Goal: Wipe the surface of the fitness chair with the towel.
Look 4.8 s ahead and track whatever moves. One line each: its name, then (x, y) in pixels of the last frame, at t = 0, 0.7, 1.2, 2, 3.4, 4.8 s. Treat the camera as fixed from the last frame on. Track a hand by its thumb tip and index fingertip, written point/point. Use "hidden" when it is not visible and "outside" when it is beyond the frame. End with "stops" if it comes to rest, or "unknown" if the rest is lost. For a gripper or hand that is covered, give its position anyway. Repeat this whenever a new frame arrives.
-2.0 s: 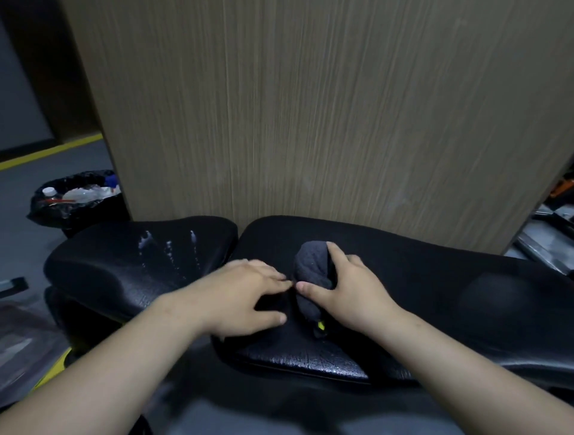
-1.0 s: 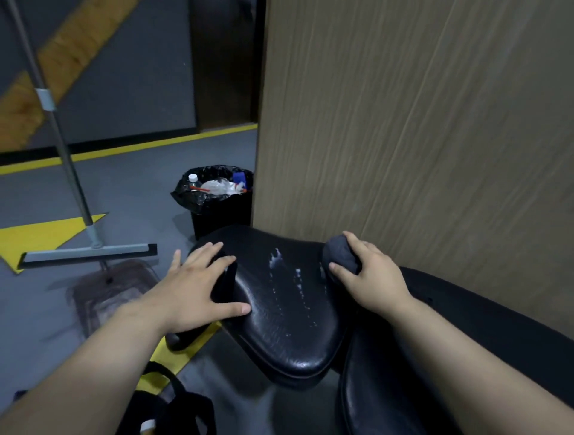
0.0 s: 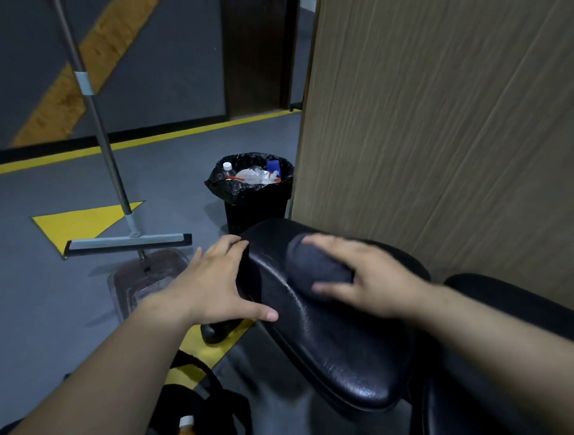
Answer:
dark gray towel: (314, 266) (228, 220) (243, 219) (297, 223) (413, 318) (242, 285)
left hand: (278, 315)/(249, 235) (255, 295)/(218, 222) (277, 292)/(262, 232) (312, 292)/(302, 246) (313, 296)/(300, 253) (212, 282)/(212, 245)
right hand: (315, 287)/(307, 236) (226, 235)/(227, 195) (240, 227)/(235, 209) (294, 214)/(292, 211) (427, 380)/(405, 322) (226, 326)/(229, 274)

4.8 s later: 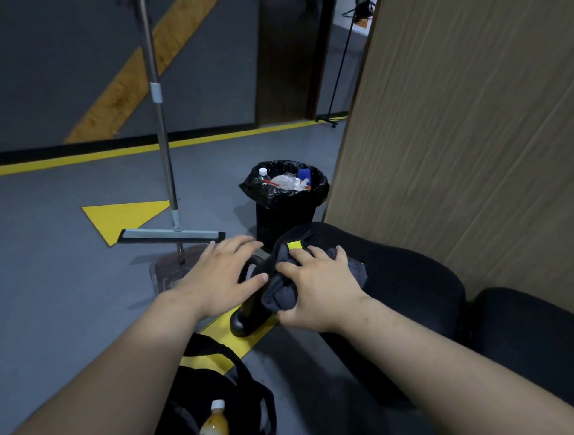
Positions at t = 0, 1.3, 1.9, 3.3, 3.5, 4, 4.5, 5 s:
dark gray towel: (291, 278) (425, 279) (493, 387) outside outside (417, 288) (394, 266) (438, 285)
left hand: (267, 272)/(263, 241) (331, 292)/(291, 237) (358, 298)/(350, 252) (552, 386)/(561, 343) (517, 349)/(536, 338) (358, 273)/(387, 262) (377, 282)/(374, 249) (407, 279)/(402, 234)
right hand: (278, 312)/(278, 268) (421, 295)/(417, 275) (466, 411)/(445, 336) outside outside (420, 316)/(404, 267) (385, 283)/(387, 260) (475, 297)/(487, 257)

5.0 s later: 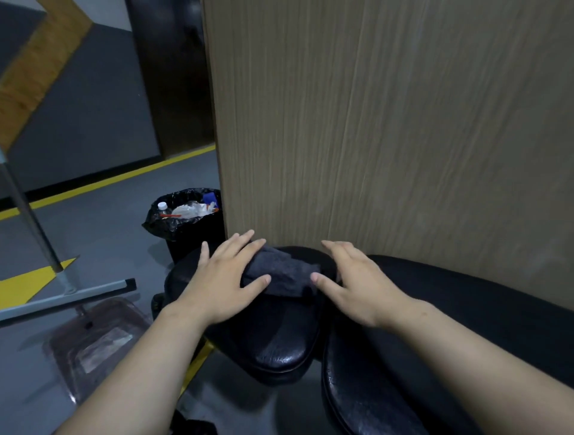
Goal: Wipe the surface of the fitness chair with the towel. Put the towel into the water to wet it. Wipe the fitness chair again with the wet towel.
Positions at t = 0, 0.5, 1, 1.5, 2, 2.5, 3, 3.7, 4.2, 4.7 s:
dark gray towel: (280, 272) (295, 286) hidden hidden hidden hidden hidden hidden hidden hidden
left hand: (270, 273)/(263, 237) (422, 367)/(400, 303) outside unknown
right hand: (312, 272)/(323, 237) (537, 426)/(511, 333) unknown

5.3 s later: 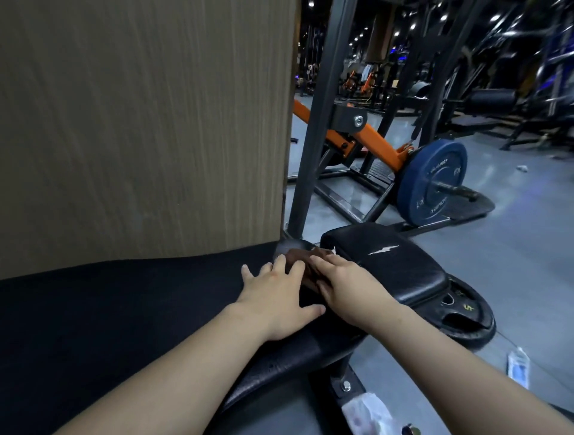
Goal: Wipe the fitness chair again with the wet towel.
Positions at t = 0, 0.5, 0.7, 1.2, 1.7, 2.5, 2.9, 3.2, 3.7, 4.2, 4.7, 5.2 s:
brown towel: (307, 264) (409, 244) (415, 240) (372, 251) (385, 252) (369, 254) (362, 251) (366, 251) (336, 228) (347, 229) (393, 230) (453, 270)
left hand: (324, 304)/(303, 263) (371, 300)/(323, 249) (371, 301)/(325, 254) (371, 302)/(327, 255) (370, 302)/(327, 255) (372, 303)/(328, 259) (368, 305)/(331, 259) (354, 313)/(326, 254) (354, 310)/(316, 251) (355, 311)/(316, 250) (356, 311)/(317, 251) (359, 310)/(319, 251)
right hand: (318, 277)/(310, 252) (416, 259)/(409, 238) (418, 252)/(411, 233) (366, 266)/(381, 228) (381, 267)/(380, 229) (360, 269)/(363, 240) (344, 270)/(355, 245) (362, 256)/(352, 240) (336, 226)/(325, 230) (336, 228)/(337, 220) (389, 236)/(381, 226) (434, 284)/(435, 267)

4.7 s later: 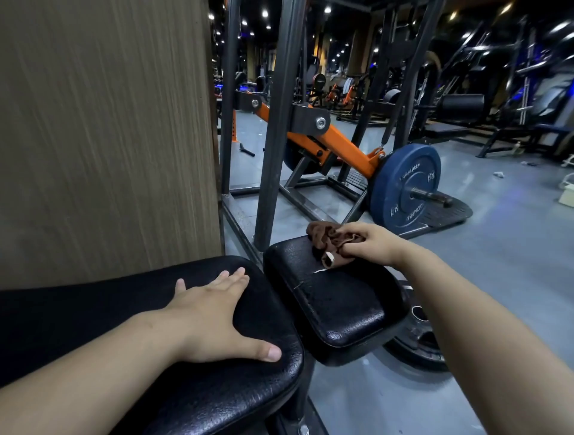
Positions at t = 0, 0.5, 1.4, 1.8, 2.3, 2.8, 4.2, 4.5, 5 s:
brown towel: (332, 243) (387, 293) (259, 252) (321, 239) (372, 300) (293, 285) (201, 297) (193, 292) (201, 288)
left hand: (279, 355)/(248, 271) (281, 354)/(250, 271) (278, 354)/(248, 273) (277, 353)/(248, 273) (279, 356)/(249, 274) (261, 351)/(229, 286) outside outside outside
right hand: (342, 249)/(333, 237) (390, 308)/(391, 287) (259, 246)/(256, 253) (337, 240)/(320, 236) (389, 307)/(373, 300) (288, 302)/(290, 274) (197, 300)/(205, 280) (174, 307)/(195, 271) (178, 296)/(198, 265)

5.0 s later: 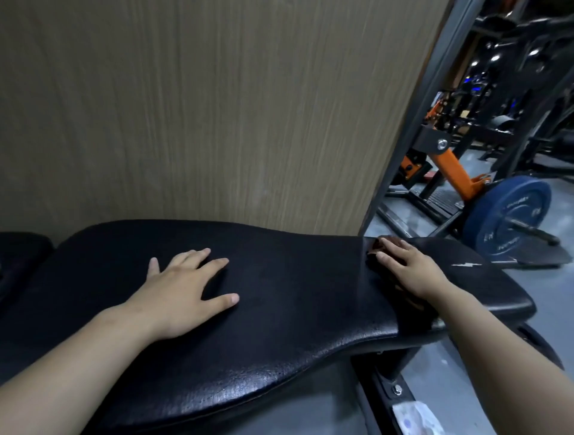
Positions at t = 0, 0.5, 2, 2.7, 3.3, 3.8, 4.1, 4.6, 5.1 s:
brown towel: (387, 253) (252, 245) (48, 332) (246, 312) (361, 288) (399, 276) (398, 275) (398, 274) (398, 253)
left hand: (238, 293)/(227, 253) (140, 283)/(131, 248) (6, 433)/(31, 314) (191, 372)/(185, 305) (286, 330)/(270, 286) (290, 320)/(273, 280) (309, 313)/(292, 273) (371, 317)/(354, 279) (400, 306)/(377, 275)
right hand: (378, 254)/(381, 238) (238, 249)/(241, 229) (21, 365)/(46, 310) (245, 336)/(246, 293) (364, 305)/(360, 280) (413, 295)/(400, 275) (411, 293)/(401, 273) (408, 289)/(400, 269) (410, 267)/(400, 249)

